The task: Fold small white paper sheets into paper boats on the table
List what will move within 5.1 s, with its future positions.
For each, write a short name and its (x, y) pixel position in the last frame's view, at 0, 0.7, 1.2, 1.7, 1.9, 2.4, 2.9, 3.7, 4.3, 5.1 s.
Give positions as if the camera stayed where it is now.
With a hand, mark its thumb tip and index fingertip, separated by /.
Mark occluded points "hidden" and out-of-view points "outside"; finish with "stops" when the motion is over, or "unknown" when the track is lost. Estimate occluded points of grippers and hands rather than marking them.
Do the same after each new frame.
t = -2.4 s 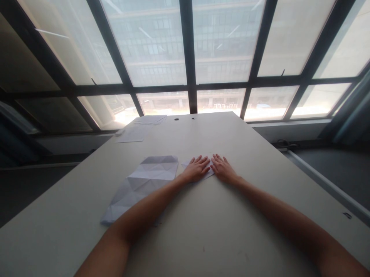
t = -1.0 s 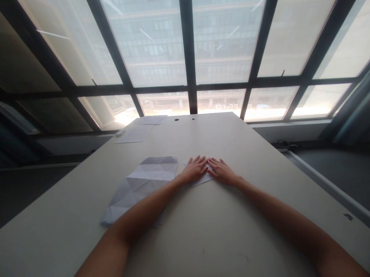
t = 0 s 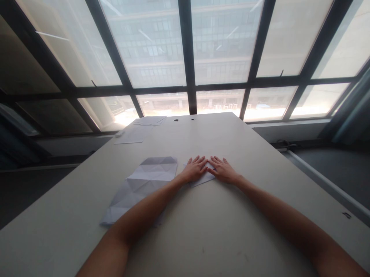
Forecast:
left hand: (208, 168)/(209, 160) (207, 168)/(207, 160) (207, 168)/(208, 160) (207, 168)/(208, 160) (207, 168)/(209, 160) (208, 168)/(209, 161) (209, 170)/(211, 162) (211, 173)/(214, 164) (212, 174)/(216, 166) (201, 163)/(200, 158)
right hand: (207, 169)/(207, 160) (208, 170)/(207, 160) (208, 170)/(208, 160) (208, 169)/(208, 160) (208, 169)/(207, 160) (210, 164)/(208, 160) (211, 167)/(211, 159) (217, 163)/(219, 157) (221, 162)/(219, 158) (212, 167)/(210, 168)

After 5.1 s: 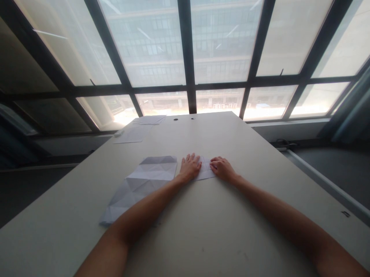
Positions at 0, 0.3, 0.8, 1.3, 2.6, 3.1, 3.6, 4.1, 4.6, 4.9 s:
left hand: (201, 163)/(200, 157) (200, 162)/(198, 157) (197, 161)/(200, 153) (207, 166)/(211, 160) (207, 167)/(210, 166) (209, 170)/(215, 168) (211, 171)/(212, 161) (212, 171)/(212, 160) (212, 172)/(213, 161) (212, 173)/(215, 163)
right hand: (212, 167)/(210, 167) (211, 167)/(210, 167) (212, 167)/(210, 167) (212, 166)/(210, 166) (210, 166)/(213, 171) (209, 166)/(208, 159) stops

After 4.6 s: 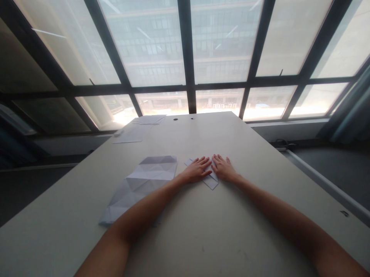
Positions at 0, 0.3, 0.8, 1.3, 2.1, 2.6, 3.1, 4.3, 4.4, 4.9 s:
left hand: (212, 172)/(213, 160) (212, 173)/(215, 163) (212, 173)/(215, 165) (213, 173)/(213, 161) (202, 162)/(198, 154) (210, 171)/(214, 164) (211, 173)/(215, 168) (211, 176)/(216, 164) (212, 178)/(216, 165) (212, 174)/(215, 162)

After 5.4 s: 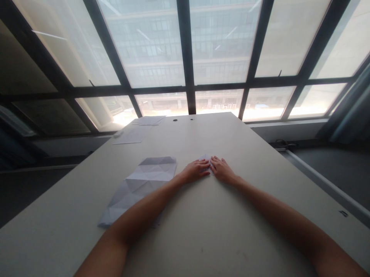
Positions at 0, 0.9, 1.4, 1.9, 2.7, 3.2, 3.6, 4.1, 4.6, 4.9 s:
left hand: (210, 174)/(214, 165) (209, 168)/(214, 166) (205, 164)/(207, 164) (198, 162)/(202, 159) (211, 176)/(215, 164) (211, 176)/(214, 164) unknown
right hand: (211, 167)/(208, 160) (208, 168)/(206, 169) (215, 161)/(214, 165) (218, 161)/(214, 155) (211, 164)/(209, 158) (216, 163)/(214, 155) (228, 162)/(224, 152) (215, 163)/(210, 158) (218, 163)/(216, 161) (210, 168)/(207, 162)

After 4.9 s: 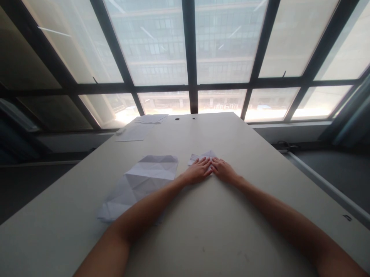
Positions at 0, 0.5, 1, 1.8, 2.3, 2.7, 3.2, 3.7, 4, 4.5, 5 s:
left hand: (213, 171)/(213, 161) (207, 165)/(205, 157) (203, 162)/(197, 155) (205, 163)/(207, 160) (210, 169)/(213, 160) (205, 165)/(207, 159) (207, 167)/(208, 159) (205, 159)/(204, 160) (202, 153)/(201, 152) (197, 151)/(197, 151) (203, 163)/(207, 162)
right hand: (211, 167)/(208, 161) (213, 164)/(211, 165) (214, 164)/(212, 164) (214, 166)/(212, 158) (212, 168)/(209, 159) (213, 166)/(213, 157) (214, 167)/(212, 159) (218, 157)/(216, 158) (224, 152)/(221, 150) (222, 151)/(222, 151) (219, 160)/(218, 157)

